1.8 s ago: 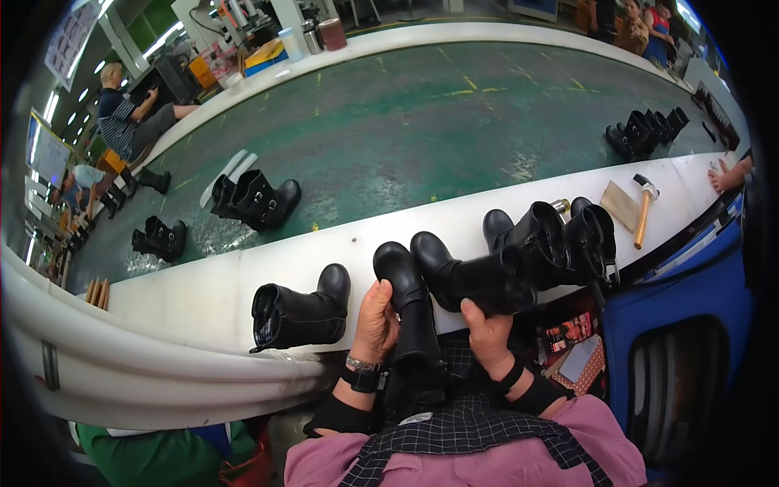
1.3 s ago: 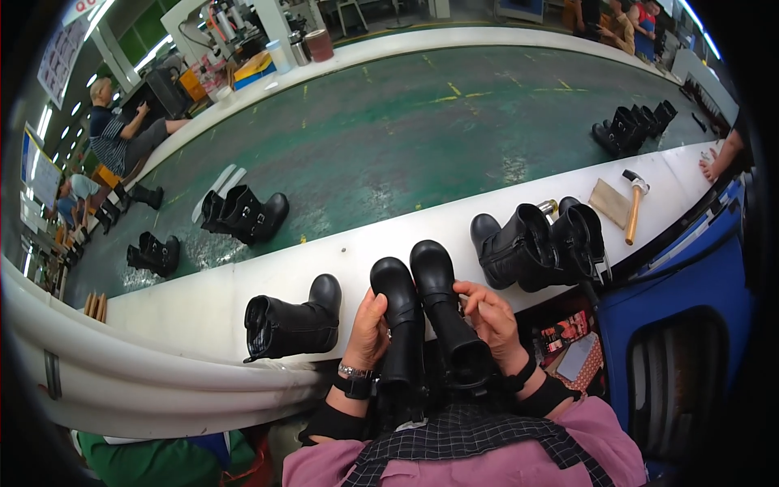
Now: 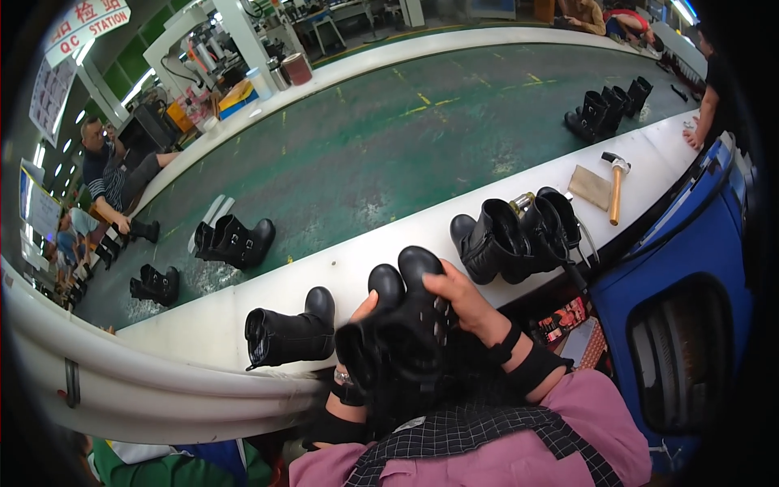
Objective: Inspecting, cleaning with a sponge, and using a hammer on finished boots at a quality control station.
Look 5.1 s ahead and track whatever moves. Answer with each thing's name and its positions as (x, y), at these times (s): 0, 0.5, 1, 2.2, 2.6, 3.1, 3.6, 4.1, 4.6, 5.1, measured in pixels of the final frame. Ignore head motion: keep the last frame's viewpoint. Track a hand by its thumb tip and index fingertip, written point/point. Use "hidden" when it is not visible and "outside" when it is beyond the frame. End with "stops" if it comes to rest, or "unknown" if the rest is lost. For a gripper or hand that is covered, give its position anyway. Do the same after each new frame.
black buckled boot: (369, 335) (329, 240) (330, 238) (333, 239) (336, 242) (383, 286) (345, 286) (340, 256) (288, 164) (314, 200)
black buckled boot: (420, 310) (385, 208) (387, 210) (387, 215) (386, 221) (425, 273) (396, 279) (391, 265) (333, 171) (347, 191)
left hand: (360, 299)/(388, 291) (314, 278)/(326, 264) (318, 276)/(331, 262) (325, 280)/(336, 266) (325, 280)/(339, 261) (360, 279)/(365, 272) (377, 335)/(358, 316) (407, 283)/(379, 258) (331, 170)/(319, 172) (353, 245)/(341, 234)
right hand: (429, 277)/(415, 267) (426, 227)/(407, 226) (426, 238)/(408, 234) (424, 245)/(407, 237) (428, 245)/(400, 240) (417, 270)/(413, 274) (428, 279)/(428, 261) (421, 286)/(422, 271) (418, 285)/(418, 279) (428, 284)/(425, 281)

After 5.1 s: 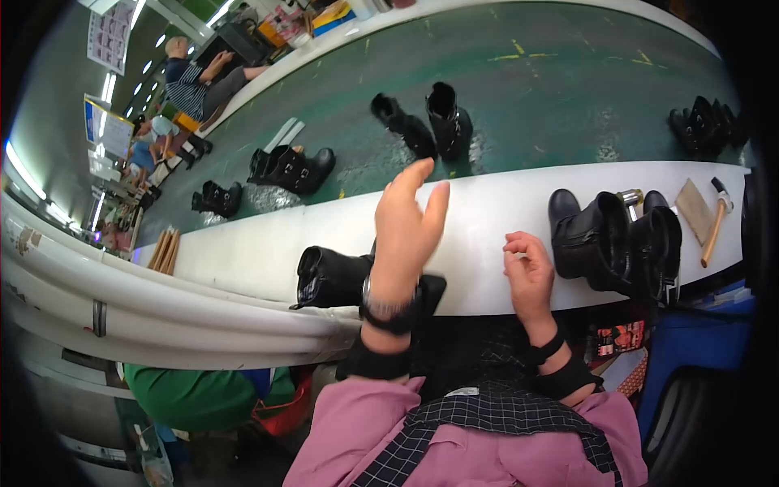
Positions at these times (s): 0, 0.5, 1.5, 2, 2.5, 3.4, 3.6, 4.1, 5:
black buckled boot: (333, 278) (355, 273) (472, 234) (473, 237) (425, 259) (394, 257) (402, 254) (460, 239) (459, 242)
black buckled boot: (588, 237) (588, 237) (588, 237) (588, 237) (588, 237) (586, 224) (575, 224) (521, 237) (510, 235)
left hand: (439, 192)/(427, 175) (338, 299)/(322, 286) (449, 239)/(455, 226) (463, 257)/(459, 236) (439, 272)/(436, 244) (422, 265)/(403, 241) (432, 260)/(412, 235) (496, 266)/(496, 255) (460, 247)/(459, 226)
right hand: (509, 256)/(507, 251) (504, 260)/(504, 251) (471, 295)/(478, 269) (469, 294)/(481, 273) (468, 288)/(466, 246) (557, 265)/(588, 239) (547, 258)/(569, 236) (506, 270)/(537, 236) (529, 240)/(524, 220)

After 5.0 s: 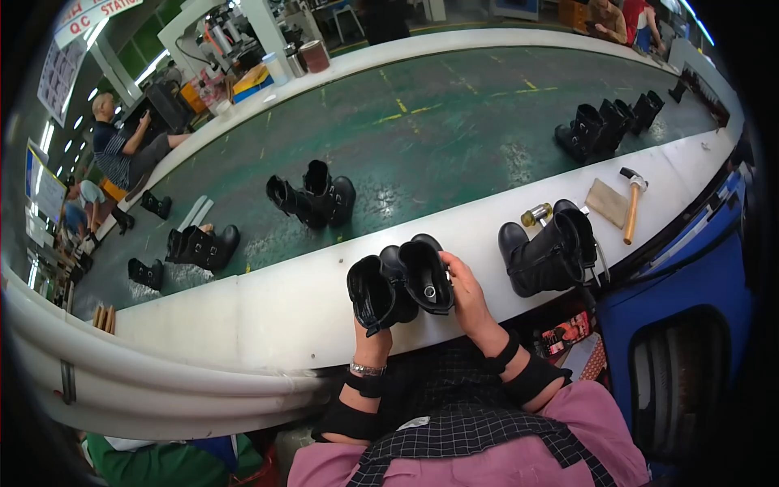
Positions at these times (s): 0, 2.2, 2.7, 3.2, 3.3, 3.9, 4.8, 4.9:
black buckled boot: (380, 291) (350, 272) (351, 270) (353, 268) (353, 266) (363, 264) (345, 261) (345, 262)
black buckled boot: (425, 274) (417, 246) (417, 247) (419, 245) (418, 244) (420, 248) (467, 238) (470, 239)
left hand: (382, 295)/(377, 276) (344, 301)/(355, 284) (346, 300)/(357, 285) (350, 300)/(360, 283) (351, 299)/(359, 282) (344, 293)/(362, 280) (330, 290)/(359, 281) (329, 291)/(359, 282)
right hand: (445, 275)/(438, 258) (454, 271)/(438, 262) (453, 273)/(438, 263) (453, 274)/(437, 263) (452, 274)/(438, 262) (458, 269)/(435, 263) (490, 254)/(456, 262) (491, 255)/(457, 263)

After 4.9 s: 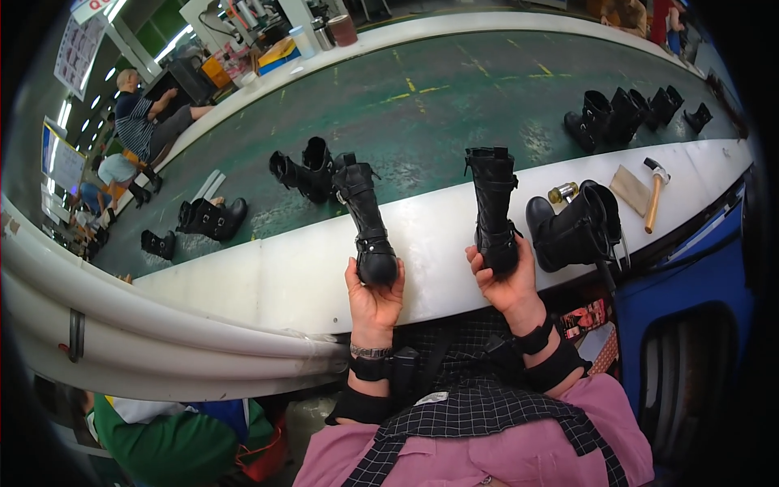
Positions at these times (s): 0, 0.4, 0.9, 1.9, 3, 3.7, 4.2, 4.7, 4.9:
black buckled boot: (366, 223) (334, 240) (319, 262) (324, 267) (332, 292) stops
black buckled boot: (494, 211) (495, 211) (491, 196) (462, 188) (437, 183) (442, 190) (464, 175) (457, 163) (447, 171)
left hand: (346, 258)/(377, 251) (323, 265)/(371, 261) (321, 276)/(368, 265) (321, 286)/(360, 272) (316, 308)/(352, 306) (389, 324)/(393, 295) (479, 262)/(490, 210) (456, 190)/(473, 185) (443, 191)/(462, 189)
right hand: (514, 230)/(479, 236) (515, 233)/(478, 236) (505, 226)/(474, 226) (492, 215)/(456, 222) (480, 206)/(450, 214) (484, 217)/(444, 235) (506, 223)/(469, 262) (497, 232)/(491, 241) (487, 241)/(483, 247)

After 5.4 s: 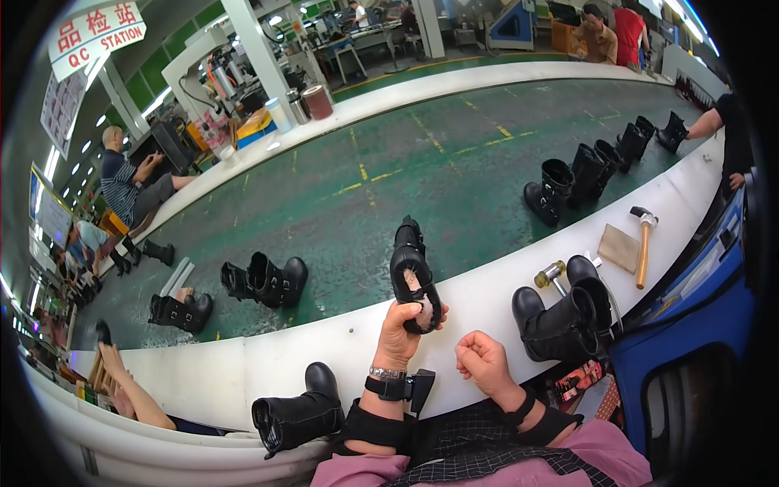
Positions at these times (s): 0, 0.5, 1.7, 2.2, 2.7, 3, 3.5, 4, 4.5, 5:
black buckled boot: (414, 276) (415, 271) (433, 265) (439, 276) (453, 301) (462, 297) (372, 236) (403, 192) (371, 183) (316, 187)
left hand: (415, 305)/(433, 295) (420, 313)/(436, 296) (452, 329)/(447, 291) (463, 337)/(464, 303) (432, 321)/(476, 304) (427, 343)/(485, 314) (423, 359)/(433, 238) (490, 293)/(467, 228) (456, 239)/(440, 198) (415, 218)/(356, 190)
right hand: (459, 349)/(458, 352) (458, 349)/(457, 352) (449, 309)/(463, 279) (456, 317)/(469, 287) (512, 307)/(482, 298) (508, 324)/(469, 321) (504, 368)/(511, 304) (468, 297)/(515, 218) (453, 261)/(498, 181) (416, 289)/(434, 206)

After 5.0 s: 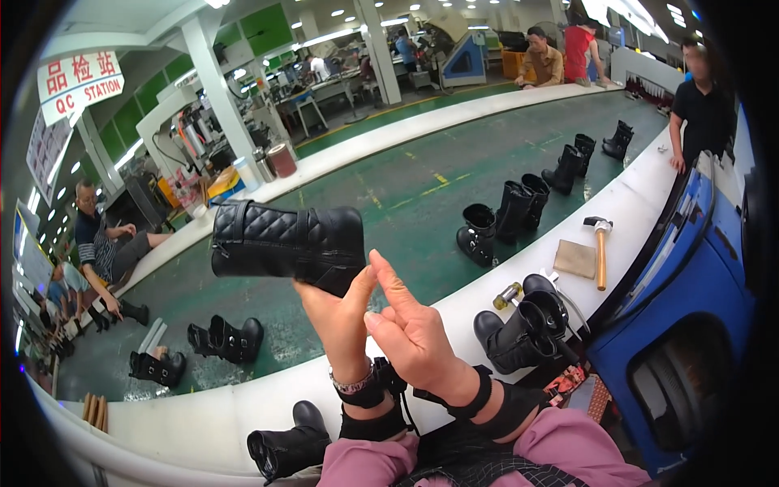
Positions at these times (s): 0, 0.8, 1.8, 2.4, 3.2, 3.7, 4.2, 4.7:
black buckled boot: (290, 246) (366, 247) (376, 242) (322, 254) (323, 190) (363, 221) (366, 309) (357, 309)
left hand: (369, 264)/(322, 246) (340, 271)/(385, 243) (343, 262)/(388, 241) (358, 307)/(381, 253) (367, 251)/(361, 212) (372, 259)/(371, 230) (384, 345)/(384, 325) (389, 344)/(384, 322)
right hand: (373, 318)/(381, 253) (298, 470)/(241, 385) (281, 420)/(258, 349) (382, 329)/(412, 264) (528, 273)/(399, 261) (413, 307)/(441, 250) (384, 347)/(399, 314) (378, 295)/(382, 311)

